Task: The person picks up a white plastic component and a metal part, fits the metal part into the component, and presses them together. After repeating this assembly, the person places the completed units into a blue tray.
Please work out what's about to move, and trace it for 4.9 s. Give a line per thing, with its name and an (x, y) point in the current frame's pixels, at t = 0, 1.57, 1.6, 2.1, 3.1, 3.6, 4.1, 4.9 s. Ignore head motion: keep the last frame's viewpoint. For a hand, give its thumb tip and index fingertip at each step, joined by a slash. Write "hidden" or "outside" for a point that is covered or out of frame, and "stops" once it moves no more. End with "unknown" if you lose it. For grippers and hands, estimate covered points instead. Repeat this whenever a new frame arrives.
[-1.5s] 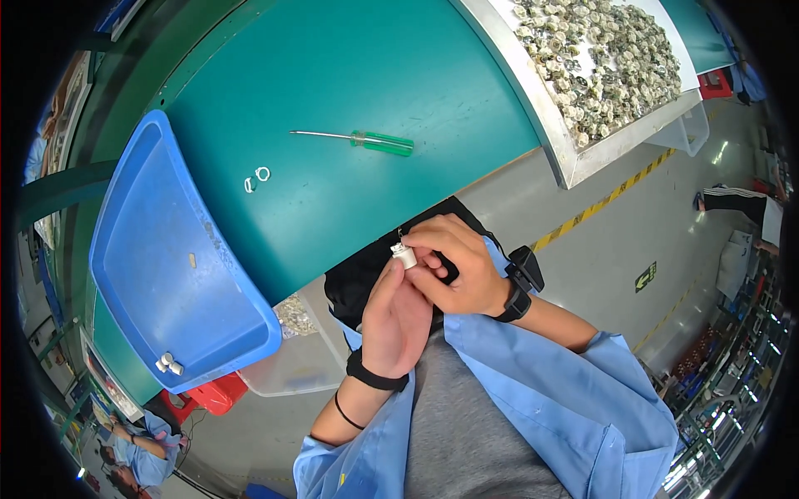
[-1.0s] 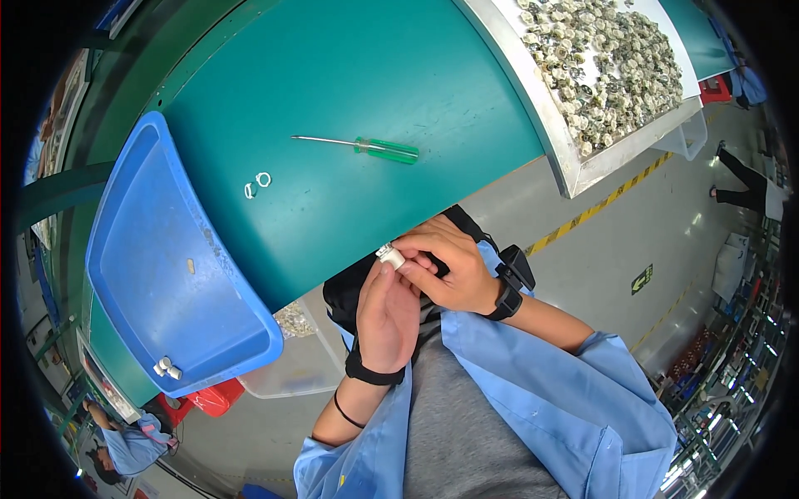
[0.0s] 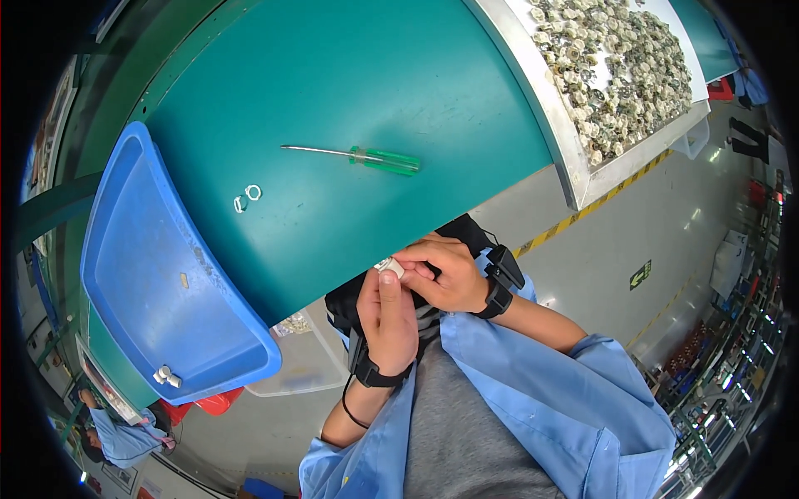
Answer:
white plastic component with metal insert: (390, 267) outside outside outside outside hidden hidden hidden
white plastic housing: (165, 371) (165, 371) (165, 371) (158, 385) (363, 435) (342, 369) (370, 358) (369, 361)
small metal contact insert: hidden hidden hidden hidden (461, 354) (404, 282) (399, 316) (416, 335)
left hand: (383, 271)/(412, 267) (89, 100)/(88, 92) (65, 166)/(65, 154) (175, 361)/(170, 370) (427, 343)/(415, 339) (399, 295)/(376, 261) (395, 324)/(416, 294) (418, 351)/(437, 320)
right hand: (398, 275)/(391, 251) (627, 80)/(621, 67) (627, 74)/(620, 62) (630, 57)/(625, 44) (460, 325)/(450, 359) (433, 286)/(440, 285) (431, 315)/(436, 321) (438, 341)/(411, 350)

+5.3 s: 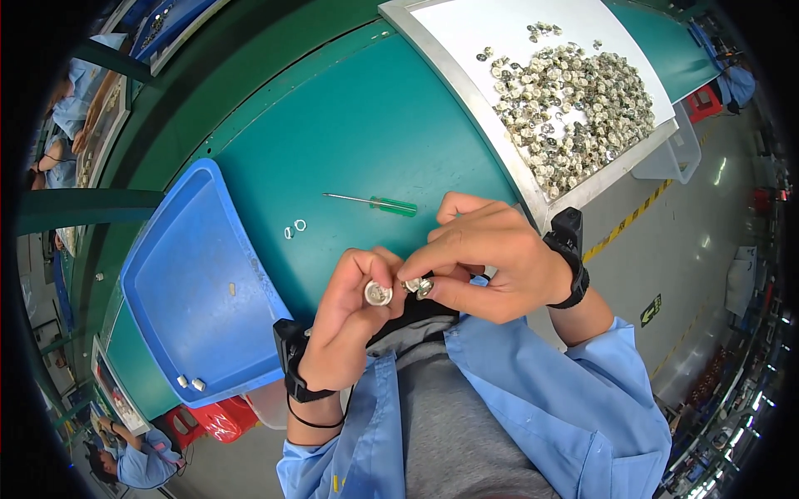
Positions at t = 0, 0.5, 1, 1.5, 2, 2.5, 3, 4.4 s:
white plastic housing: (377, 293) (391, 291) (410, 302) (424, 307) (421, 286) (403, 282) (406, 291) (397, 292)
small metal contact insert: (418, 286) (415, 287) (422, 298) (431, 304) (418, 277) (405, 265) (410, 281) (391, 284)
left hand: (384, 292)/(394, 258) (364, 284)/(391, 269) (386, 299)/(394, 273) (406, 305)/(409, 282) (397, 288)/(399, 268) (398, 289)/(412, 264) (411, 291)/(439, 276) (385, 295)/(410, 295)
right hand: (431, 284)/(411, 276) (431, 286)/(410, 276) (435, 294)/(418, 286) (443, 303)/(425, 290) (423, 307)/(418, 264) (417, 278)/(422, 254) (415, 288)/(420, 279) (401, 303)/(394, 278)

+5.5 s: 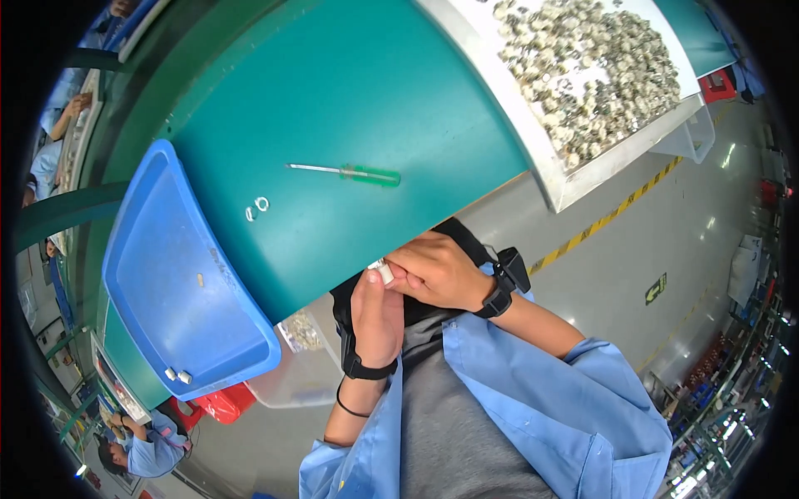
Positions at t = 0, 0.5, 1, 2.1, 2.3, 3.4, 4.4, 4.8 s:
white plastic housing: (382, 271) (210, 21) outside outside outside hidden hidden hidden
small metal contact insert: (376, 264) (211, 16) outside outside outside hidden hidden hidden
white plastic housing: (185, 377) hidden hidden (186, 374) (165, 379) (351, 324) (339, 314) (331, 302)
small metal contact insert: hidden hidden hidden (519, 85) (414, 158) (367, 318) (369, 309) (374, 293)
left hand: (368, 272)/(401, 276) (218, 44)/(218, 26) (254, 20)/(247, 13) (194, 362)/(188, 364) (183, 366)/(176, 357) (341, 322)/(379, 299) (331, 322)/(363, 278) (363, 307)/(333, 266)
right hand: (387, 286)/(382, 255) (581, 117)/(585, 94) (585, 86)/(587, 73) (528, 98)/(521, 74) (426, 169)/(416, 111) (393, 317)/(386, 313) (391, 304)/(370, 291) (396, 287)/(381, 275)

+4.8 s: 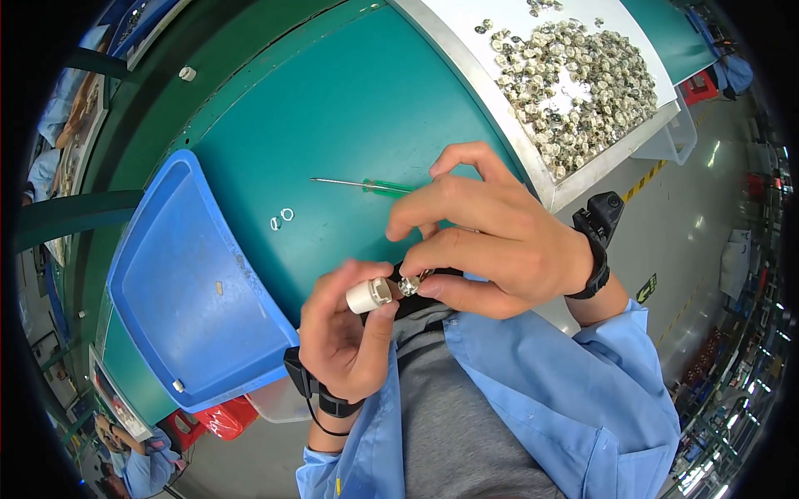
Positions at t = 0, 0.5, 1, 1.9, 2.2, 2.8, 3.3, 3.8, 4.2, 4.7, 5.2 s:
white plastic housing: (368, 296) (386, 319) (395, 323) (390, 303) (393, 314) (398, 318) (393, 306) (404, 320) (405, 323) (412, 301) (429, 346)
small metal contact insert: (408, 284) (398, 312) (406, 315) (395, 294) (397, 304) (400, 307) (393, 289) (399, 304) (399, 311) (409, 288) (429, 346)
left hand: (390, 303)/(366, 264) (402, 314)/(387, 298) (410, 316)/(396, 295) (392, 306)/(377, 300) (405, 314)/(383, 312) (410, 314)/(387, 311) (400, 317)/(383, 292) (383, 323)/(411, 274) (389, 318)/(428, 294) (385, 294)/(432, 300) (421, 355)/(438, 329)
right hand: (425, 279)/(416, 267) (414, 308)/(410, 297) (424, 300)/(422, 306) (414, 302)/(396, 286) (416, 312)/(395, 300) (395, 336)/(396, 292) (402, 306)/(405, 274) (422, 310)/(425, 292) (418, 313)/(420, 298) (419, 305)/(414, 283) (449, 341)/(445, 332)

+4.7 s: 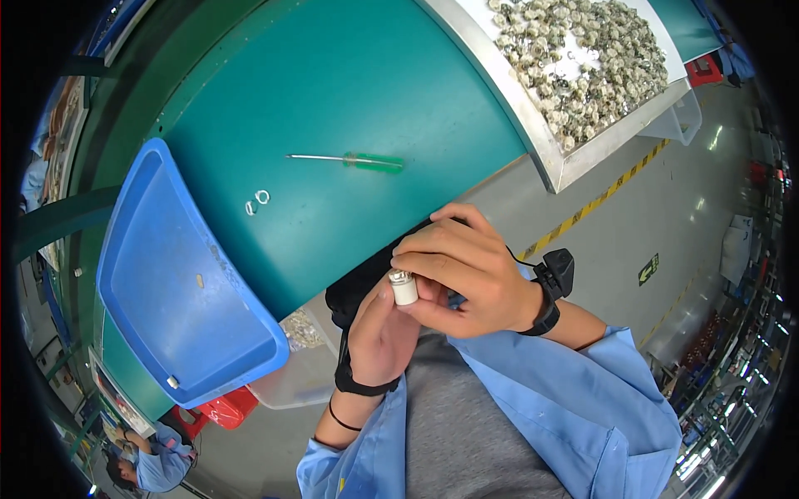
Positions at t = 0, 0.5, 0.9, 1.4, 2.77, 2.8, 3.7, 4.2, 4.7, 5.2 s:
white plastic housing: (403, 289) (419, 343) (423, 344) (401, 272) (392, 266) (391, 266) (395, 310) (210, 27) (227, 13) outside
small metal contact insert: (399, 274) (419, 343) (425, 343) (402, 264) (387, 262) (386, 262) (404, 306) (212, 22) (228, 10) outside
left hand: (372, 283)/(425, 287) (413, 351)/(433, 320) (429, 352)/(433, 312) (392, 278)/(417, 268) (390, 264)/(405, 266) (390, 264)/(404, 265) (380, 308)/(379, 289) (209, 20)/(208, 17) (230, 10)/(215, 6) (93, 294)/(88, 280)
right hand: (411, 293)/(405, 269) (444, 336)/(440, 327) (448, 332)/(453, 331) (416, 284)/(412, 264) (397, 274)/(385, 254) (397, 273)/(385, 254) (452, 304)/(446, 285) (570, 83)/(574, 68) (591, 94)/(579, 74) (593, 82)/(586, 72)

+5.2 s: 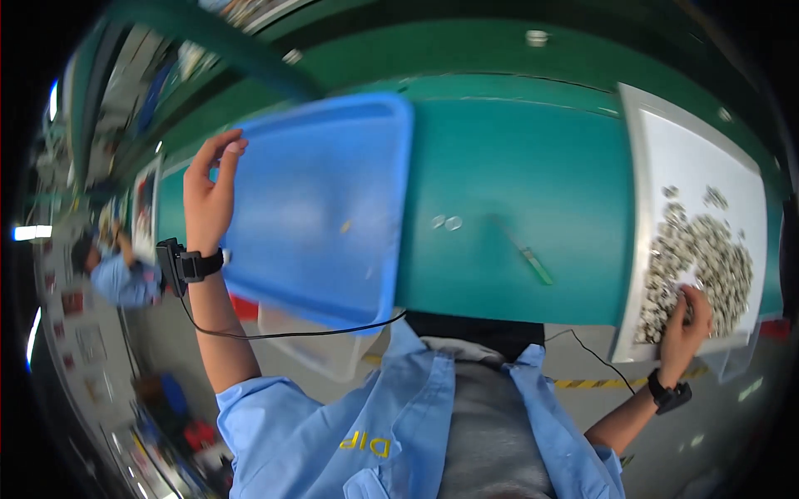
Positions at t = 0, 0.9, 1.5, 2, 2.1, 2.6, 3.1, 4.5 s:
white plastic housing: (226, 256) (240, 241) (503, 339) (505, 349) (505, 349) (500, 351) (504, 336) (456, 351)
small metal contact insert: hidden (661, 316) (547, 348) (548, 362) (546, 360) (537, 376) (557, 368) (483, 361)
left hand: (240, 151)/(241, 135) (239, 240)/(240, 225) (541, 354)/(548, 335) (540, 364)/(548, 346) (538, 367)/(546, 351) (532, 385)/(525, 369) (518, 360)/(522, 348) (470, 353)/(449, 357)
right hand: (684, 299)/(684, 290) (677, 320)/(676, 321) (569, 353)/(582, 349) (563, 375)/(571, 368) (562, 376)/(568, 371) (549, 378)/(544, 373) (559, 374)/(558, 363) (485, 367)/(497, 353)

